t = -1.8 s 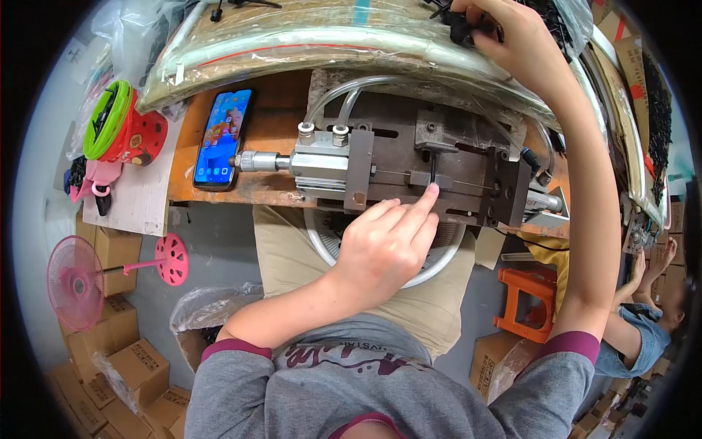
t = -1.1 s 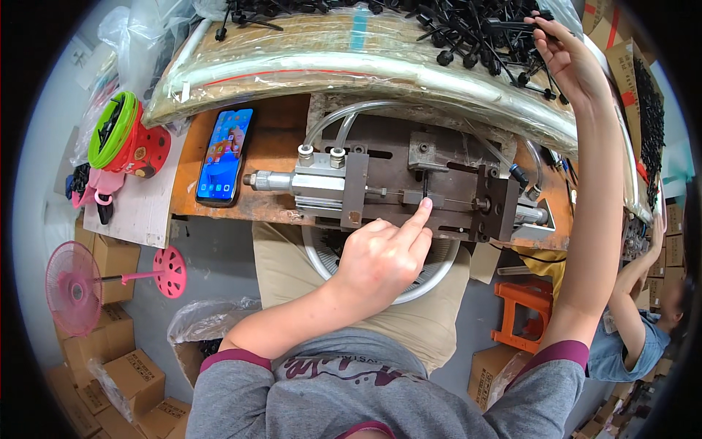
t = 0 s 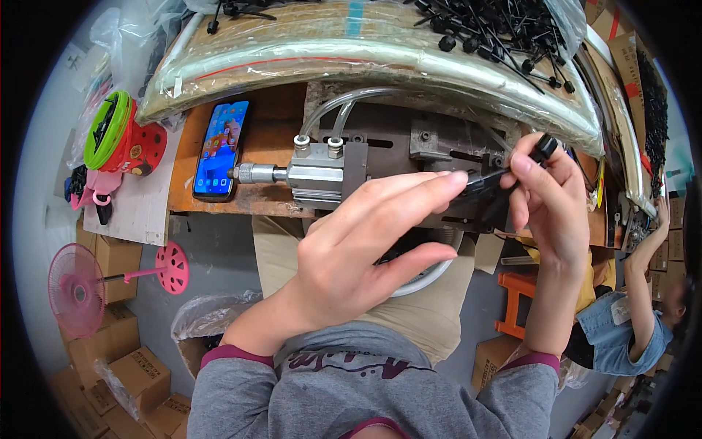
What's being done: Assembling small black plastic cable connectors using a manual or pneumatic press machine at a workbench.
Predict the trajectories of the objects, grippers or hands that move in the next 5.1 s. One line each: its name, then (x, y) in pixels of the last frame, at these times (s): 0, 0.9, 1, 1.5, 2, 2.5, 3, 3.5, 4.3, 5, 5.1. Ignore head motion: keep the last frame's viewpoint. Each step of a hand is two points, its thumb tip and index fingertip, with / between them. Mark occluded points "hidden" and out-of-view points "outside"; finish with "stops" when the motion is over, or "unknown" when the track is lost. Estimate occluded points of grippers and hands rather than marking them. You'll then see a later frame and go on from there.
bunch of black cable connectors: (510, 168) (533, 208) (524, 225) (494, 217) (502, 204) (485, 228) (447, 214) (428, 178) hidden hidden hidden
black plastic cable connector: hidden hidden hidden hidden (433, 203) (427, 180) (425, 206) hidden hidden hidden hidden
bunch of black cable connectors: hidden hidden hidden hidden hidden hidden hidden hidden (497, 34) (516, 21) (535, 35)
left hand: (444, 251)/(459, 177) (418, 245)/(424, 223) (415, 247)/(421, 226) (414, 247)/(421, 226) (421, 263)/(428, 238) (417, 246)/(421, 226) (410, 277)/(415, 255) (417, 318)/(414, 286) (412, 324)/(414, 305) (419, 307)/(424, 289) (411, 267)/(423, 235)
right hand: (519, 157)/(510, 157) (510, 209)/(525, 192) (499, 211)/(521, 197) (478, 214)/(488, 216) (469, 221)/(488, 194) (466, 247)/(486, 225) (442, 256)/(448, 239) (426, 246)/(425, 229) (500, 52)/(495, 14) (520, 33)/(517, 21) (530, 54)/(520, 33)

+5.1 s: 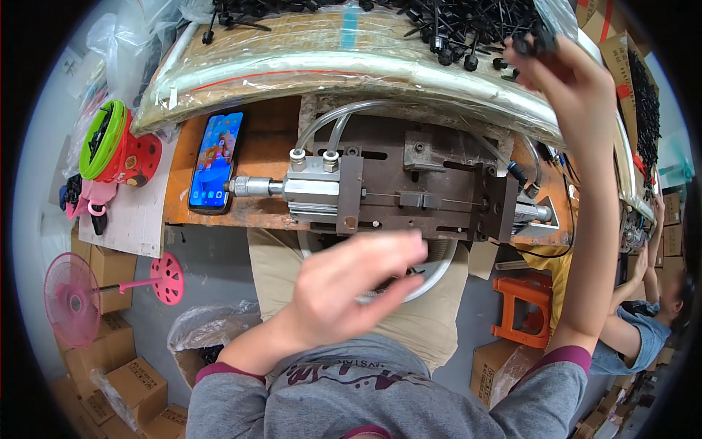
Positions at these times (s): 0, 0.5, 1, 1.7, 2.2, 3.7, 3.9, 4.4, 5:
bunch of black cable connectors: (532, 45) (491, 252) (510, 220) (439, 207) (424, 189) hidden hidden hidden hidden
black plastic cable connector: hidden (427, 207) (425, 189) (419, 228) hidden hidden hidden hidden hidden
bunch of black cable connectors: hidden hidden hidden hidden hidden (543, 59) (499, 175) (506, 226) (493, 239)
left hand: (409, 279)/(421, 249) (415, 271)/(427, 243) (415, 255)/(418, 239) (424, 49)/(441, 35) (442, 44)/(443, 32) (413, 258)/(414, 240) (448, 265)/(447, 212) (409, 263)/(420, 239) (414, 258)/(422, 237)
right hand: (526, 65)/(516, 43) (484, 225)/(475, 194) (481, 251)/(512, 190) (438, 260)/(440, 243) (428, 259)/(426, 238) (504, 66)/(502, 43) (495, 155)/(483, 123) (492, 212)/(497, 182) (492, 225)/(490, 213)

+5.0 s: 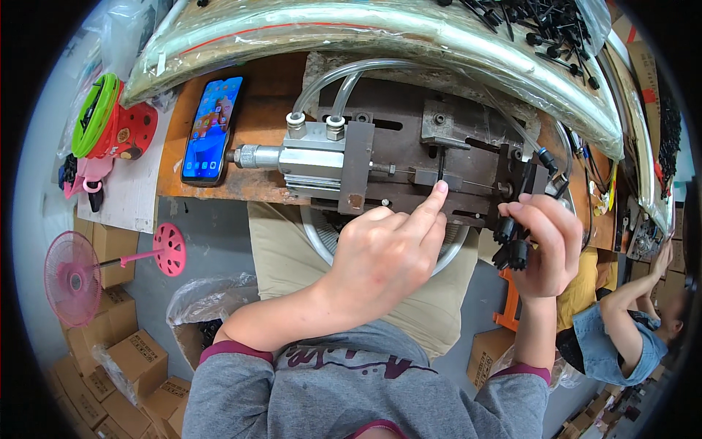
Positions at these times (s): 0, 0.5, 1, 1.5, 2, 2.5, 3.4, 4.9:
bunch of black cable connectors: (516, 230) (505, 249) (517, 260) (486, 254) (513, 261) (498, 232) (440, 166) hidden
black plastic cable connector: hidden (446, 196) (440, 168) (436, 195) hidden hidden hidden hidden
left hand: (425, 243)/(435, 220) (421, 259)/(438, 237) (424, 239)/(431, 218) (458, 290)/(470, 258) (423, 240)/(430, 221) (431, 237)/(436, 207) outside (431, 238)/(436, 221)
right hand: (514, 214)/(515, 201) (501, 230)/(502, 200) (492, 231)/(516, 219) (476, 253)/(478, 226) (459, 281)/(509, 232) (471, 258)/(496, 237) (426, 240)/(437, 221) (454, 4)/outside

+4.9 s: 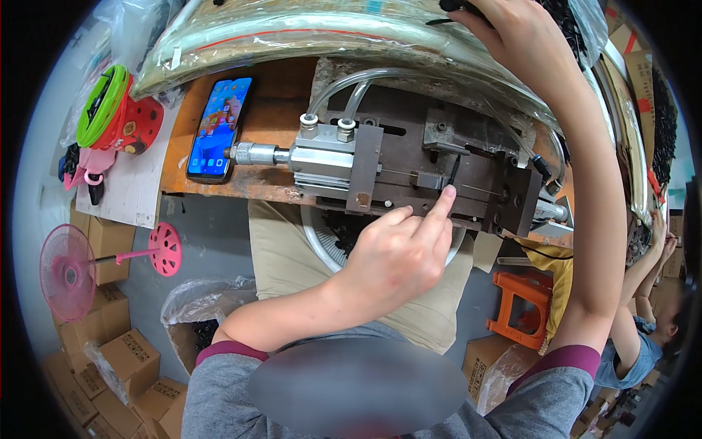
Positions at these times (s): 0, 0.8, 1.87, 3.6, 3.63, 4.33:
bunch of black cable connectors: (458, 8) (576, 142) (520, 245) (500, 250) (497, 252) (507, 249)
left hand: (430, 239)/(436, 223) (428, 240)/(430, 224) (423, 242)/(432, 222) (441, 300)/(469, 275) (440, 301)/(467, 278) (423, 243)/(433, 221)
right hand: (458, 18)/outside (572, 154)/(594, 124) (542, 224)/(544, 211) (510, 225)/(503, 228) (510, 225)/(500, 225) (507, 246)/(508, 232)

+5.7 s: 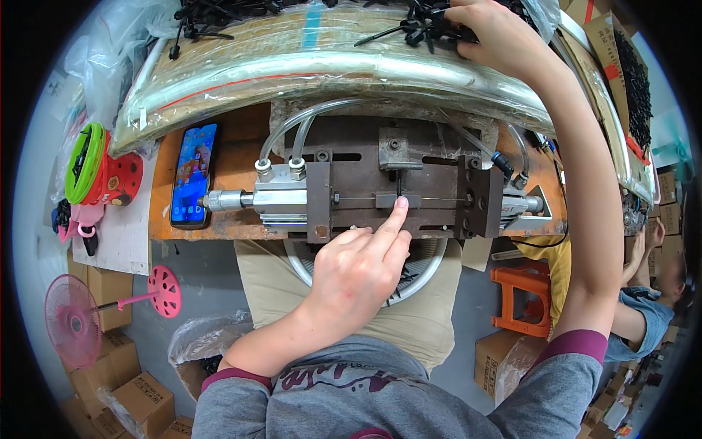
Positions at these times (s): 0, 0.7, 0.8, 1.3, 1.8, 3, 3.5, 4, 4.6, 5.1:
bunch of black cable connectors: (448, 29) (506, 10) (500, 26) (483, 192) (524, 210) (486, 240) (493, 264) (442, 269) (468, 263) (455, 267)
black plastic cable connector: hidden hidden hidden (447, 217) (400, 195) hidden hidden hidden hidden hidden
black plastic cable connector: hidden hidden hidden hidden hidden (395, 203) (399, 190) (397, 224) hidden hidden
black plastic cable connector: hidden hidden hidden hidden hidden hidden hidden hidden (400, 188) (398, 214)
left hand: (399, 256)/(398, 240) (424, 297)/(414, 260) (416, 267)/(407, 223) (413, 272)/(438, 243) (391, 259)/(396, 238) (399, 274)/(404, 250) (395, 259)/(397, 239) (418, 302)/(426, 267) (400, 257)/(399, 237) (413, 307)/(422, 283)
right hand: (468, 46)/(461, 28) (499, 2)/(490, 7) (496, 12)/(484, 23) (449, 200)/(449, 202) (518, 206)/(509, 189) (485, 238)/(479, 227) (470, 259)/(481, 241) (438, 248)/(444, 227) (462, 259)/(454, 257) (440, 262)/(456, 271)

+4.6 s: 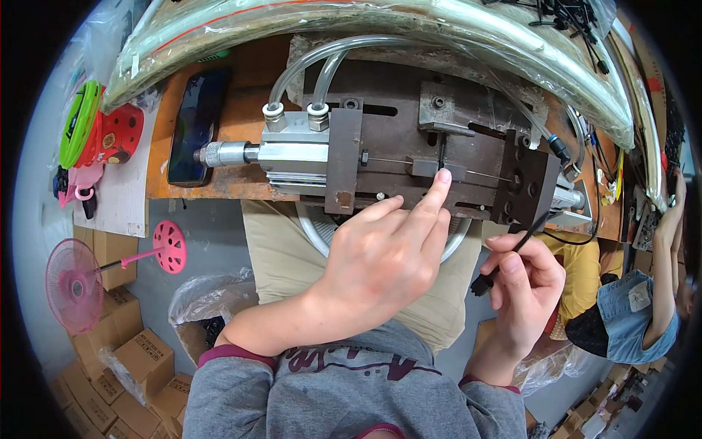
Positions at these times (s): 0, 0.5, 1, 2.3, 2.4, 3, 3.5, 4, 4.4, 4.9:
bunch of black cable connectors: (509, 256) (493, 259) (435, 162) (439, 191) (446, 201) hidden hidden hidden hidden hidden
black plastic cable connector: (442, 156) (437, 186) hidden hidden hidden hidden hidden hidden hidden hidden
bunch of black cable connectors: hidden hidden hidden outside outside (580, 26) (536, 204) (542, 213) (540, 215) (506, 231)
black plastic cable connector: hidden hidden hidden hidden hidden hidden (460, 262) (441, 167) (441, 158) (444, 184)
left hand: (431, 236)/(434, 213) (439, 297)/(456, 273) (424, 248)/(434, 225) (426, 271)/(433, 251) (427, 284)/(437, 264) (447, 256)/(467, 163) (433, 299)/(452, 273) (426, 239)/(435, 215) (425, 235)/(432, 212) (474, 310)/(479, 190)
right hand: (503, 251)/(493, 246) (479, 250)/(494, 263) (579, 116)/(592, 101) outside outside (579, 7)/outside (525, 197)/(516, 164) (544, 199)/(548, 171) (554, 203)/(550, 175) (487, 226)/(498, 205)

